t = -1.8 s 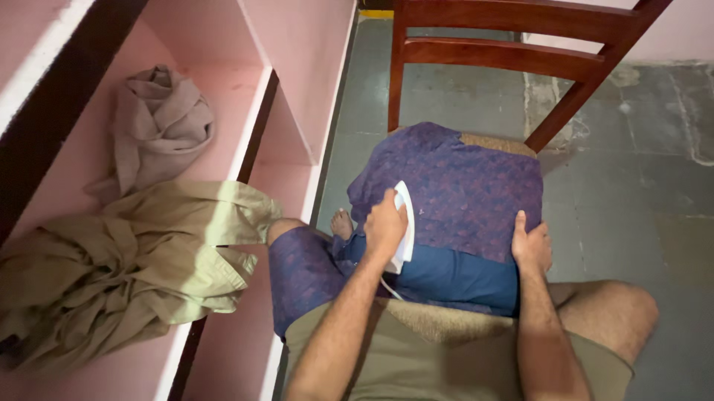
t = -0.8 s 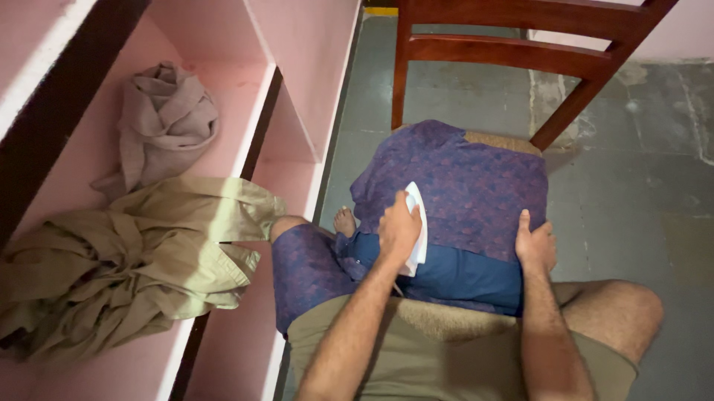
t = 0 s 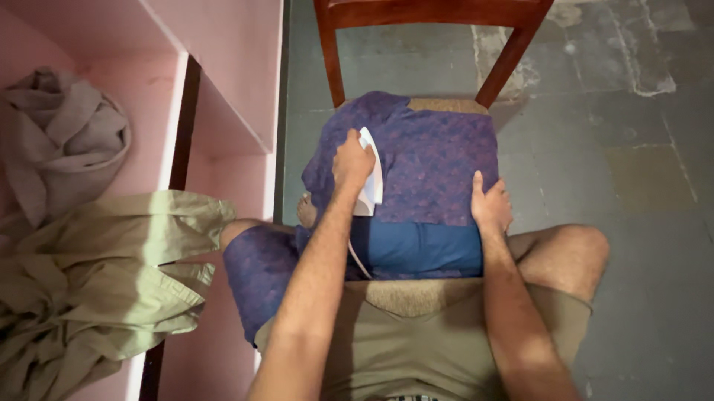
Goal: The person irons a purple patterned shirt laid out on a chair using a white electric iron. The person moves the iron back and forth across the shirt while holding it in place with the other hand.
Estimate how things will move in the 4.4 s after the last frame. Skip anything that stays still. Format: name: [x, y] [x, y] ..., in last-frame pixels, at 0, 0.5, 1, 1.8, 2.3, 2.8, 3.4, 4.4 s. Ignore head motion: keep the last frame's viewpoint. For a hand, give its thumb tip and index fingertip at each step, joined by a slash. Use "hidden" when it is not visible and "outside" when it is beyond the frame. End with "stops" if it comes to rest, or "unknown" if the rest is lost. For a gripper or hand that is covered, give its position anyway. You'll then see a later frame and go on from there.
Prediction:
white and blue electric iron: [367, 173] [345, 179] [409, 189] [424, 174] [492, 182] [431, 182] [398, 193] [497, 215]
left hand: [370, 145]/[358, 133] [343, 154]/[332, 146] [405, 156]/[400, 145] [380, 181]/[375, 162] [390, 182]/[376, 154] [342, 191]/[319, 187] [338, 197]/[319, 197] [337, 197]/[319, 197]
right hand: [476, 174]/[504, 180] [479, 176]/[505, 179] [442, 168]/[442, 167] [425, 165]/[435, 138] [503, 167]/[503, 153] [432, 175]/[438, 144] [396, 190]/[404, 156] [506, 207]/[501, 183]

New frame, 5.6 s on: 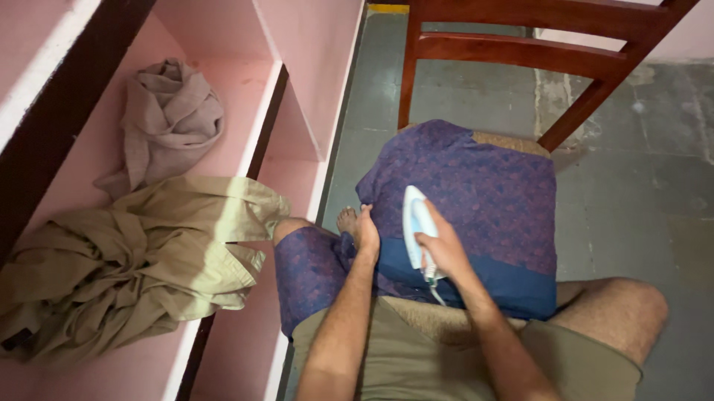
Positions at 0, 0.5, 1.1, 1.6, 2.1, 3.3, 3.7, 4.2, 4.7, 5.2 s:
white and blue electric iron: [419, 229] [396, 231] [499, 241] [542, 246] [537, 213] [409, 196] [392, 225] [398, 187] [402, 229] [459, 242]
left hand: [365, 202]/[357, 200] [373, 210]/[370, 208] [376, 210]/[368, 208] [375, 209]/[367, 206] [374, 206]/[364, 202] [364, 211]/[362, 208] [363, 215]/[363, 217] [356, 209]/[347, 204] [360, 211]/[361, 213] [359, 205]/[351, 200]
right hand: [418, 237]/[424, 199] [391, 237]/[398, 202] [504, 236]/[513, 211] [553, 238]/[553, 215] [546, 201]/[545, 184] [406, 195]/[391, 168] [389, 225]/[378, 194] [392, 179]/[389, 161] [399, 234]/[402, 199] [458, 251]/[472, 216]

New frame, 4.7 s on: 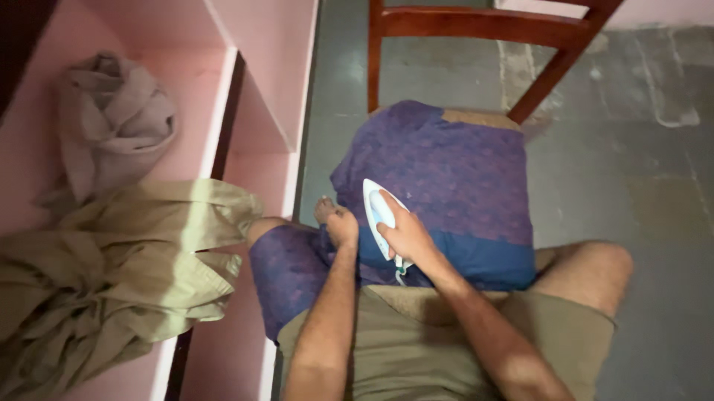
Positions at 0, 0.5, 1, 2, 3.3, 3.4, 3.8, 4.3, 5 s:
white and blue electric iron: [383, 221] [441, 229] [439, 170] [532, 201] [505, 213] [506, 212] [507, 211] [506, 210] [489, 202]
left hand: [340, 205]/[341, 207] [338, 199]/[329, 195] [371, 196]/[365, 183] [382, 194]/[368, 175] [444, 254]/[421, 193] [449, 248]/[418, 193] [412, 230]/[377, 203] [427, 238]/[373, 201] [378, 263]/[332, 226]
right hand: [381, 227]/[381, 190] [441, 238]/[451, 202] [437, 162]/[445, 134] [547, 187]/[544, 177] [508, 209]/[516, 180] [510, 208]/[517, 179] [511, 208]/[520, 179] [510, 206]/[520, 179] [492, 201]/[500, 169]

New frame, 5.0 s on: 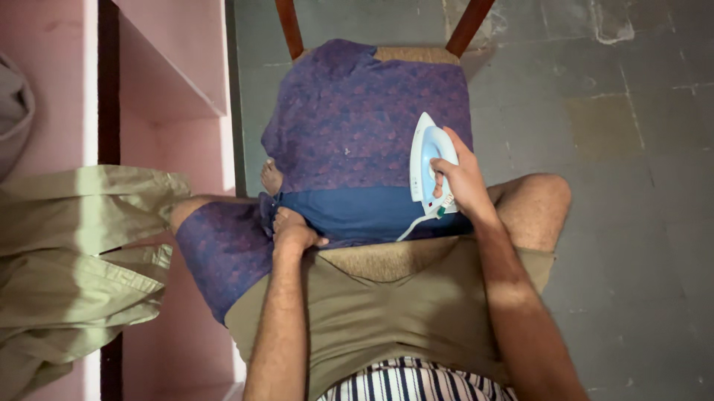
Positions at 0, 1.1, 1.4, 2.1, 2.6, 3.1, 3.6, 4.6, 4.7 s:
white and blue electric iron: [432, 165] [313, 157] [348, 132] [467, 143] [403, 166] [365, 170] [329, 142] [397, 185] [398, 173]
left hand: [328, 239]/[275, 206] [293, 188]/[288, 179] [294, 188]/[287, 180] [339, 153]/[333, 130] [325, 147]/[317, 124] [297, 154]/[285, 133] [286, 161]/[282, 162] [329, 162]/[306, 147] [329, 163]/[306, 148]
right hand: [434, 163]/[441, 127] [305, 151]/[308, 116] [346, 126]/[355, 93] [475, 130]/[475, 111] [406, 166]/[403, 131] [364, 171]/[356, 133] [323, 135]/[317, 104] [398, 170]/[405, 148] [396, 156]/[402, 136]

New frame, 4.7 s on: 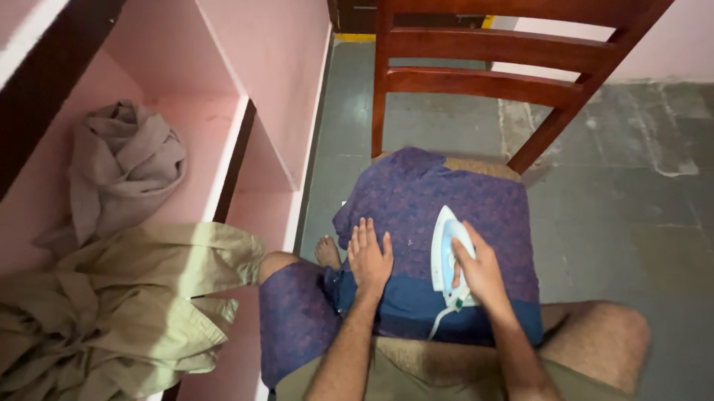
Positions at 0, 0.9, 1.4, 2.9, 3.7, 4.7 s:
white and blue electric iron: [452, 256] [446, 258] [446, 258] [459, 221] [498, 250] [511, 263]
left hand: [386, 237]/[367, 220] [301, 243]/[290, 223] [316, 256]/[309, 238] [382, 243]/[357, 228] stops
right hand: [453, 241]/[459, 223] [447, 242]/[454, 223] [448, 242]/[453, 223] [465, 199]/[467, 188] [511, 229]/[505, 220] [529, 244]/[522, 234]

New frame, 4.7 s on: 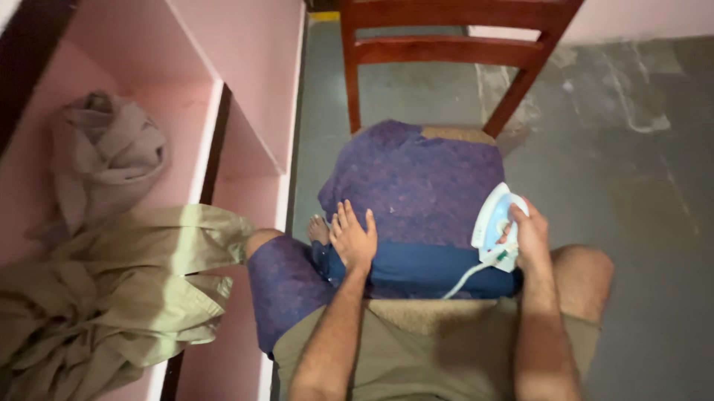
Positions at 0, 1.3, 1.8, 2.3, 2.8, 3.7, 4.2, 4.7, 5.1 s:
white and blue electric iron: [498, 226] [495, 226] [497, 195] [501, 231] [499, 225] [493, 234] [490, 212] [460, 226] [471, 215]
right hand: [513, 206]/[507, 197] [508, 205]/[503, 196] [512, 171]/[503, 166] [511, 214]/[504, 202] [511, 205]/[503, 195] [502, 216]/[495, 206] [501, 189]/[493, 183] [463, 211]/[466, 192] [479, 196]/[478, 186]

